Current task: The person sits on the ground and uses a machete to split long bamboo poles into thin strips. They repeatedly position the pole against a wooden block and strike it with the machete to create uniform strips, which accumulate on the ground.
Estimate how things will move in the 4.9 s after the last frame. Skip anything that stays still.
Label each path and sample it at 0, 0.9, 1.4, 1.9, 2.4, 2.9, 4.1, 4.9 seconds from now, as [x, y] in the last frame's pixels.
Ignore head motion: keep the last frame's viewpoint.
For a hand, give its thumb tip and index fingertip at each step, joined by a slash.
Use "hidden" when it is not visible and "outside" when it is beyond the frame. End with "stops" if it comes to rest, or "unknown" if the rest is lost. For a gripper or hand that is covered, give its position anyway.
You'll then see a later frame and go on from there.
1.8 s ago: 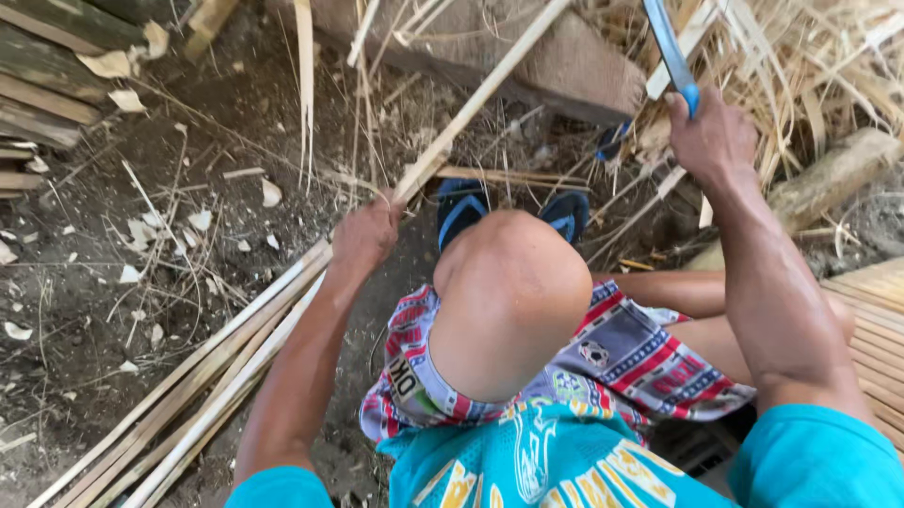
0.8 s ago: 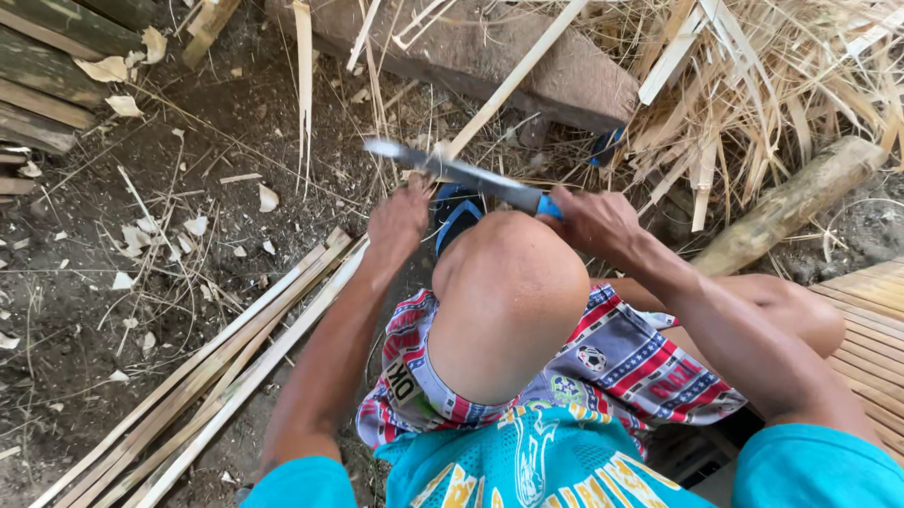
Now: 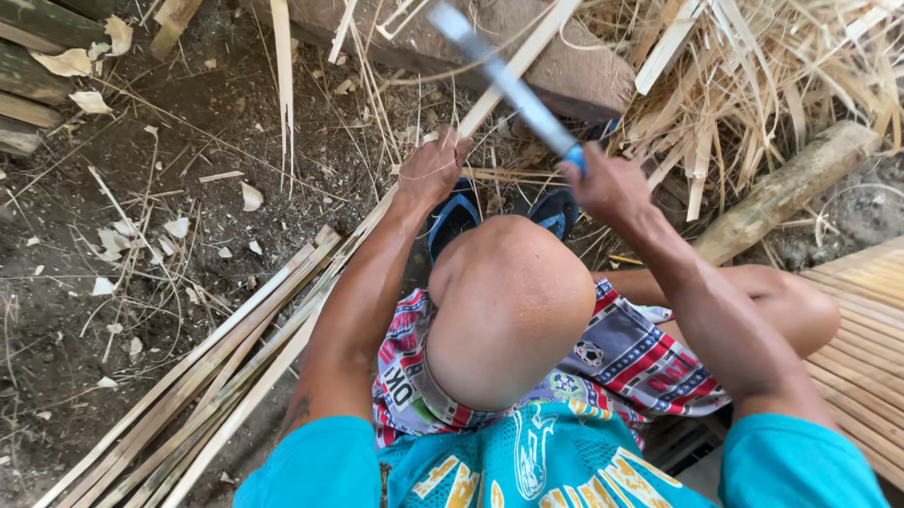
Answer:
machete with blue handle: [520, 96] [572, 62] [486, 177] [478, 165] [478, 143] [498, 115] [486, 69] [388, 102]
long bamboo strip: [424, 169] [392, 234] [388, 248] [395, 237] [391, 236] [375, 236] [285, 298] [186, 390]
thin bamboo shavings: [284, 73] [284, 73] [284, 73] [284, 73] [284, 73] [284, 73] [284, 73] [250, 89]
left hand: [466, 141]/[447, 129] [408, 219]/[382, 203] [408, 221]/[388, 221] [415, 199]/[405, 211] [405, 199]/[399, 232] [418, 198]/[410, 192] [431, 166]/[420, 169] [266, 181]/[208, 172]
right hand: [568, 166]/[590, 166] [606, 125]/[627, 135] [575, 199]/[595, 189] [563, 193]/[586, 183] [555, 188]/[578, 184] [556, 183]/[578, 184] [526, 144]/[549, 148] [444, 164]/[469, 168]

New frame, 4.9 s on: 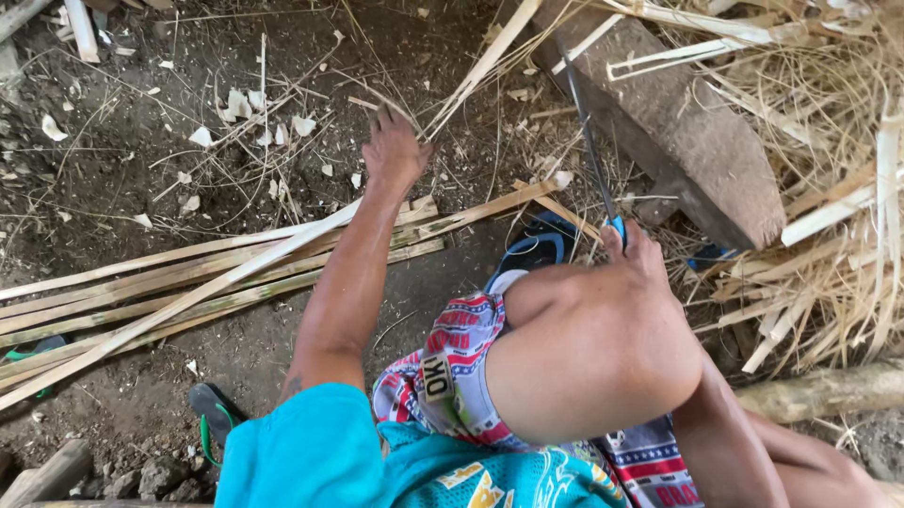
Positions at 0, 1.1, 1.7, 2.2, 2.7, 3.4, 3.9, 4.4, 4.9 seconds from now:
machete with blue handle: [590, 148] [841, 199] [733, 195] [729, 189] [621, 63] outside outside [772, 156] [641, 202]
long bamboo strip: [619, 63] [619, 63] [619, 63] [619, 63] [619, 63] [619, 63] outside [828, 164] [821, 188]
thin bamboo shavings: [480, 68] [721, 135] [711, 47] [782, 39] hidden hidden hidden hidden hidden
left hand: [432, 147]/[389, 111] [659, 160]/[643, 163] [703, 96]/[716, 92] [736, 155]/[746, 160] [470, 66]/[473, 54] outside outside [623, 185]/[615, 189] [607, 204]/[601, 217]
right hand: [608, 230]/[622, 244] [750, 299]/[745, 279] [710, 275]/[701, 289] [705, 279]/[703, 292] [615, 159]/[623, 171] [603, 53]/[611, 78] [618, 95]/[628, 94] [732, 269]/[762, 256] [683, 287]/[702, 294]

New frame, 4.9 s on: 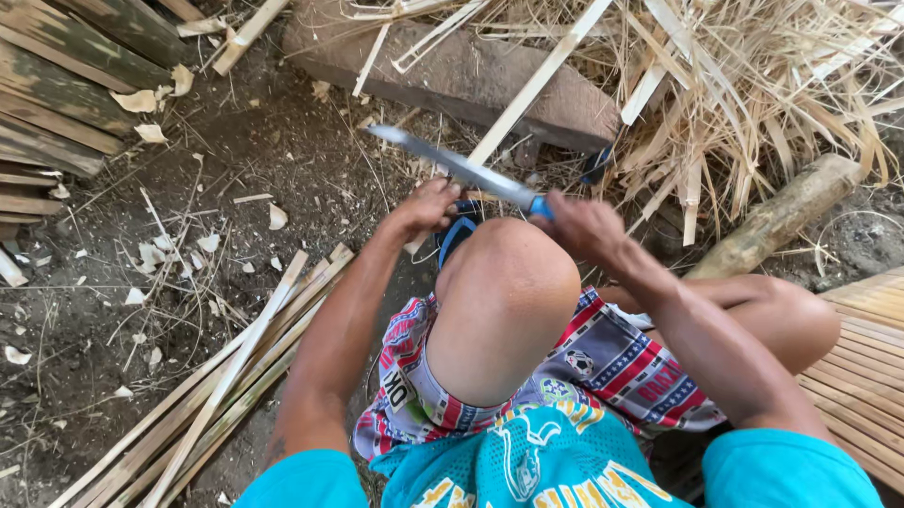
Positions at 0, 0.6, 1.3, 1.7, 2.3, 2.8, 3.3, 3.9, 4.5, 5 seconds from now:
machete with blue handle: [463, 168] [553, 97] [576, 102] [480, 152] [587, 102] [547, 122] [571, 109] [559, 101] [464, 195] [526, 112]
long bamboo strip: [537, 85] [507, 123] [511, 136] [444, 184] [420, 226] [420, 215] [402, 246] [399, 231] [383, 253] [405, 233]
pale bamboo offcut: hidden hidden hidden hidden hidden [509, 152] [482, 153] [518, 107] [507, 125] [498, 121]
left hand: [454, 184]/[459, 197] [435, 211]/[440, 224] [412, 223]/[415, 240] [448, 194]/[430, 191] [439, 223]/[426, 210] [452, 206]/[441, 200] [437, 232]/[426, 212] [438, 211]/[415, 199] [414, 228]/[404, 215] [457, 192]/[446, 181]
right hand: [536, 217]/[559, 214] [591, 163]/[611, 171] [606, 149]/[631, 154] [557, 196]/[575, 191] [607, 144]/[629, 152] [578, 188]/[598, 191] [598, 163]/[621, 171] [583, 149]/[597, 166] [555, 207]/[579, 204] [569, 178]/[588, 185]

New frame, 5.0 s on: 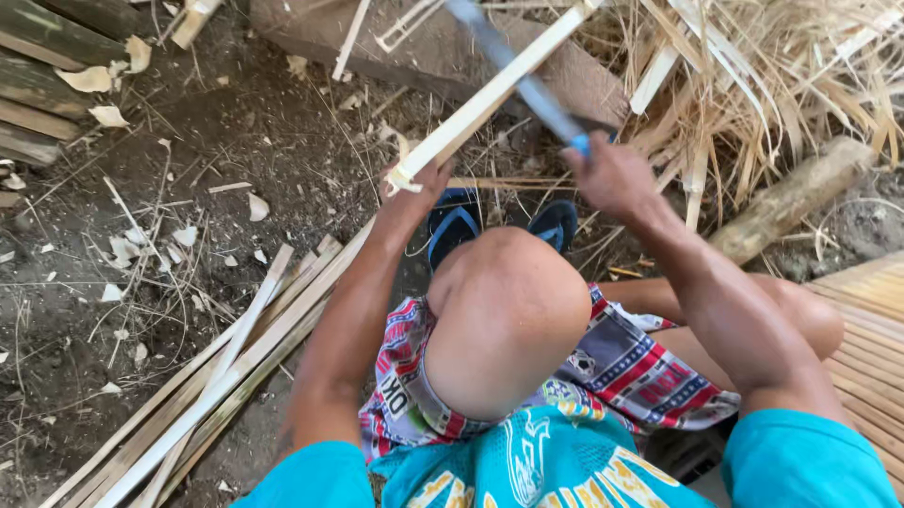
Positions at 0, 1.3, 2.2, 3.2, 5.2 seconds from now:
machete with blue handle: [525, 82] [539, 81] [644, 26] [542, 89] [612, 118]
long bamboo strip: [395, 214] [375, 235] [365, 259] [421, 227] hidden
pale bamboo offcut: [494, 92] [465, 121] [448, 125] [370, 89] [825, 43]
left hand: [450, 171]/[438, 158] [403, 206]/[388, 189] [406, 241]/[384, 222] [345, 169]/[340, 156] outside
right hand: [571, 157]/[591, 163] [583, 148]/[606, 143] [639, 98]/[652, 120] [555, 171]/[562, 187] [609, 175]/[603, 202]

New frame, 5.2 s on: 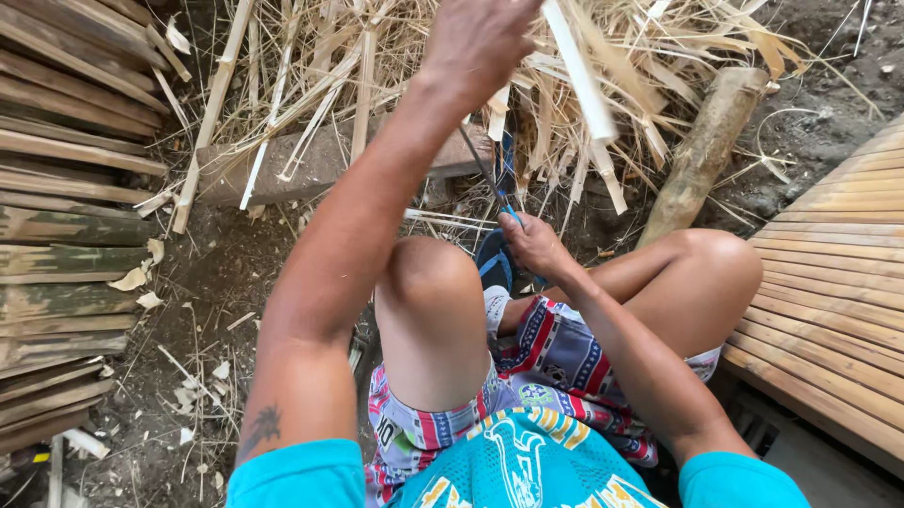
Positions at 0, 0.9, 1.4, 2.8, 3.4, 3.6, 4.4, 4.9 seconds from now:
machete with blue handle: [483, 169] [409, 150] [371, 232] [440, 141] [492, 93] [434, 144] [466, 106] [385, 237]
long bamboo strip: hidden [337, 274] [352, 301] [339, 317] [334, 337] [340, 318] [331, 328] [347, 305]
pale bamboo offcut: [576, 68] [552, 77] stops
left hand: [535, 40]/outside [343, 263]/[346, 269] [359, 270]/[361, 262] [347, 295]/[347, 294] [350, 313]/[353, 314] [365, 291]/[349, 280] [343, 298]/[339, 298] [354, 277]/[361, 283]
right hand: [502, 215]/[510, 237] [462, 224]/[474, 206] [440, 245]/[466, 233] [484, 184]/[512, 179] [512, 131]/[529, 139] [479, 191]/[508, 189] [502, 151]/[529, 156] [450, 255]/[475, 237]

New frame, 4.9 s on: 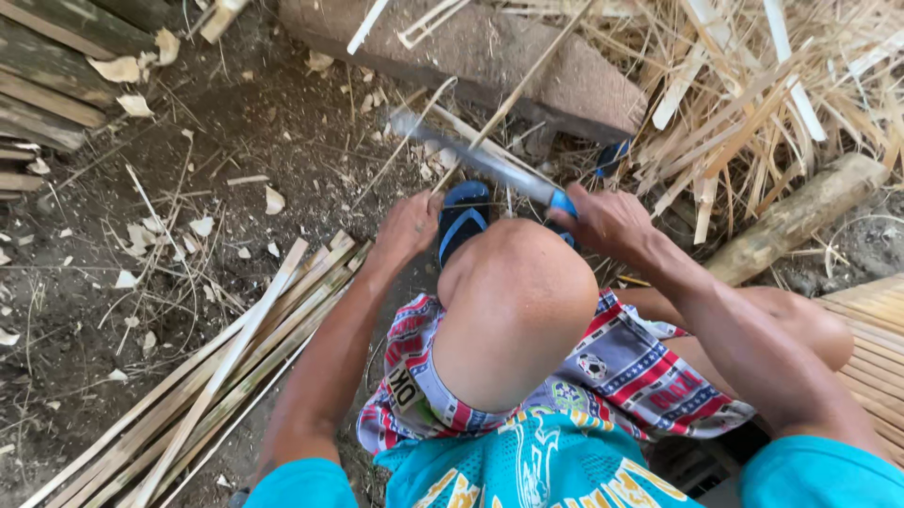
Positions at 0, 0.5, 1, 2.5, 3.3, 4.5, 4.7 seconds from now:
machete with blue handle: [487, 164] [461, 189] [455, 188] [581, 79] [550, 114] [557, 91] [485, 134]
long bamboo strip: [412, 219] [401, 225] [403, 223] [309, 197] [458, 47] [441, 180] [446, 184]
left hand: [435, 193]/[433, 201] [419, 203]/[412, 212] [425, 198]/[423, 212] [428, 128]/[423, 114] [432, 88]/[444, 99] [457, 173]/[461, 177] [455, 179]/[452, 184]
right hand: [554, 213]/[581, 204] [551, 217]/[573, 208] [545, 219]/[560, 219] [605, 157]/[623, 171] [574, 193]/[572, 219] [591, 168]/[610, 173] [545, 206]/[571, 203]

